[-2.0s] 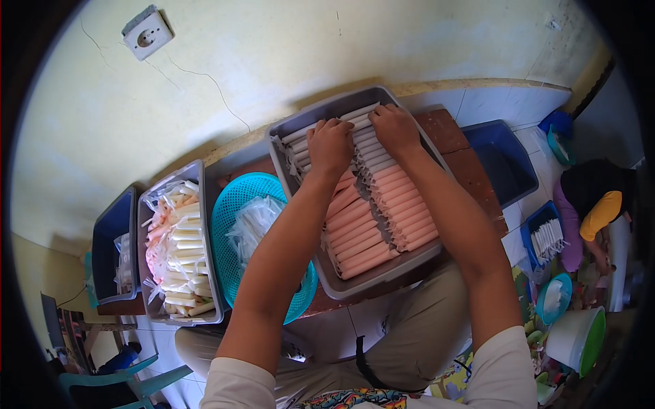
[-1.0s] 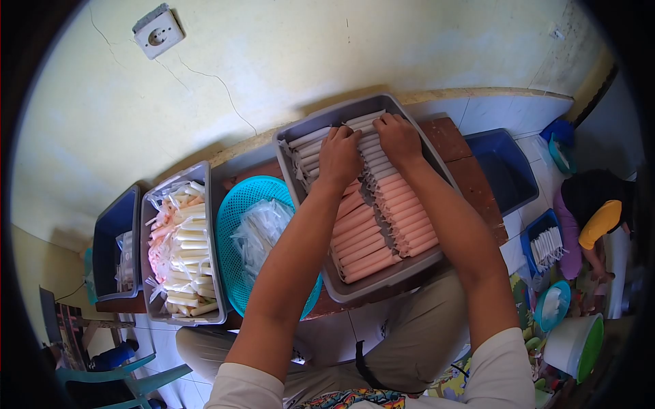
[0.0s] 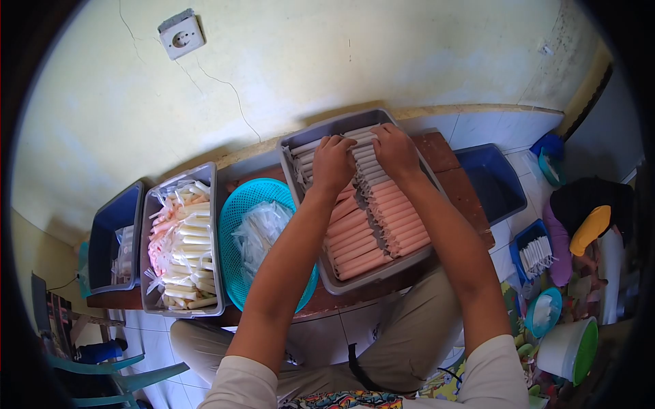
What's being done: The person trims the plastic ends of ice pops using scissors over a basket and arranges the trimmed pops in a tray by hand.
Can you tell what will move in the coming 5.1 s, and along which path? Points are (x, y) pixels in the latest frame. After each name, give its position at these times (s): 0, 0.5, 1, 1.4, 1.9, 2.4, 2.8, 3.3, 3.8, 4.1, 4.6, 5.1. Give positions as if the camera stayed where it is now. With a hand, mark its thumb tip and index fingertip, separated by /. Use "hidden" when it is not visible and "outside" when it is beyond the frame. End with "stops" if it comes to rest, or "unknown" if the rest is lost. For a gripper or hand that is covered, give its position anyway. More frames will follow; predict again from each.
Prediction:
pale lilac ice pop: hidden hidden hidden hidden (341, 166) (325, 175) (286, 189) (239, 210) (233, 226) (241, 235) (243, 244) (237, 239)
left hand: (347, 152)/(354, 143) (323, 160)/(327, 150) (321, 177)/(324, 176) (320, 175)/(320, 176) (323, 174)/(324, 171) (308, 176)/(315, 166) (272, 193)/(275, 175) (224, 210)/(218, 200) (233, 231)/(224, 215) (244, 243)/(237, 228) (245, 254)/(240, 236) (236, 250)/(232, 237)
right hand: (377, 138)/(374, 132) (353, 152)/(350, 138) (344, 166)/(342, 164) (345, 168)/(344, 167) (353, 167)/(354, 162) (337, 182)/(338, 171) (290, 198)/(290, 180) (243, 220)/(239, 197) (240, 238)/(237, 222) (242, 219)/(242, 210) (250, 213)/(253, 210) (250, 209)/(249, 210)

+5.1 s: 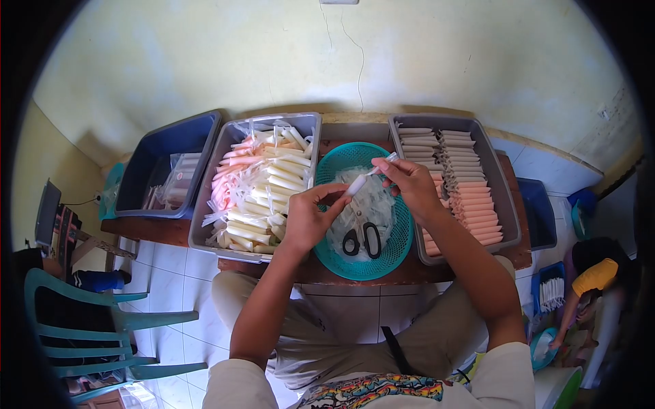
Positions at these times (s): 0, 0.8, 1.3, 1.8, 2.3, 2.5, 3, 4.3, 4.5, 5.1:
black-handled scissors: (360, 229) (355, 219) (363, 217) (370, 216) (372, 207) (372, 208) (371, 210) (363, 216) (362, 215) (354, 218)
pale lilac ice pop: (352, 189) (334, 178) (321, 174) (316, 174) (334, 185) (335, 187) (338, 188) (335, 187) (333, 185) (328, 185)
left hand: (346, 200)/(345, 186) (334, 188)/(329, 174) (321, 183)/(317, 167) (315, 184)/(310, 167) (332, 195)/(334, 176) (333, 197)/(337, 178) (335, 201)/(340, 183) (333, 196)/(333, 179) (331, 194)/(332, 174) (326, 196)/(329, 170)
right hand: (380, 164)/(372, 166) (349, 246)/(361, 208) (367, 244)/(365, 204) (364, 255)/(364, 200) (363, 239)/(366, 191) (362, 237)/(367, 190) (360, 235)/(367, 191) (351, 239)/(368, 193) (358, 235)/(366, 196) (357, 238)/(361, 204)

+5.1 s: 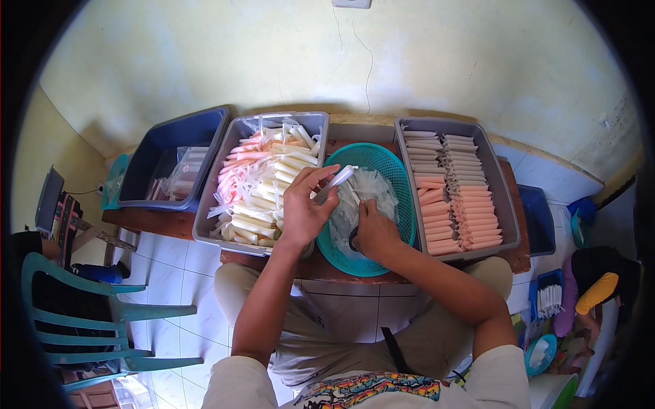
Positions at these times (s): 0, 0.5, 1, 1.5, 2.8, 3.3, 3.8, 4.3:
black-handled scissors: (357, 217) (373, 237) stops
pale lilac ice pop: (336, 181) (349, 181) (441, 169) (480, 160) (461, 151) stops
left hand: (333, 192)/(337, 167) (347, 190)/(349, 171) (441, 175)/(437, 158) (470, 155)/(465, 147) (451, 165)/(451, 146) stops
right hand: (360, 236)/(365, 203) (364, 227)/(364, 195) (446, 187)/(451, 177) (488, 169)/(489, 164) (474, 151)/(472, 149) stops

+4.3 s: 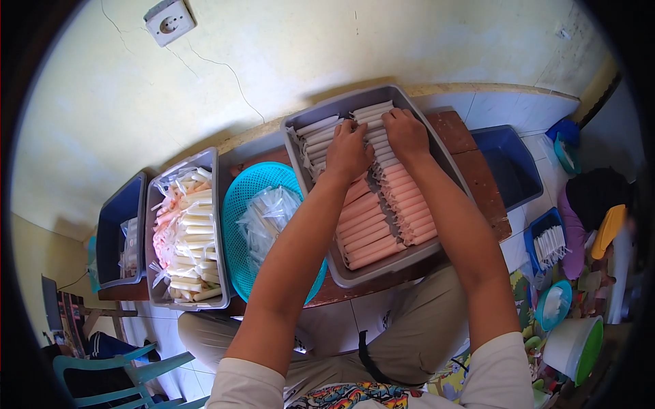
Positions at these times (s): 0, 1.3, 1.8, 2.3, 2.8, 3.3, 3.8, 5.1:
pale lilac ice pop: hidden hidden hidden hidden hidden (357, 150) (339, 155) (257, 227)
left hand: (370, 147)/(365, 124) (321, 159)/(318, 144) (322, 167)/(320, 157) (331, 163)/(335, 155) (334, 166)/(334, 162) (343, 157)/(342, 146) (332, 150)/(324, 139) (264, 238)/(258, 216)
right hand: (389, 122)/(388, 121) (349, 157)/(346, 141) (348, 157)/(345, 139) (363, 151)/(355, 145) (356, 155)/(356, 155) (371, 149)/(367, 144) (348, 171)/(350, 161) (267, 200)/(271, 196)

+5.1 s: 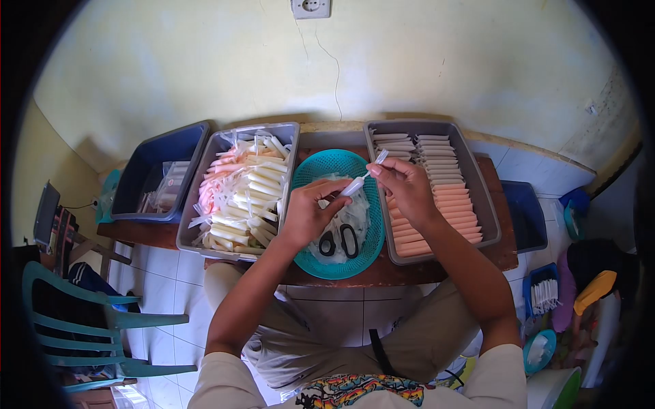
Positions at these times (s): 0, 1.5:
pale lilac ice pop: (349, 190) (305, 187)
left hand: (348, 202)/(352, 182) (306, 198)/(302, 181)
right hand: (372, 168)/(369, 169) (332, 241)/(341, 215)

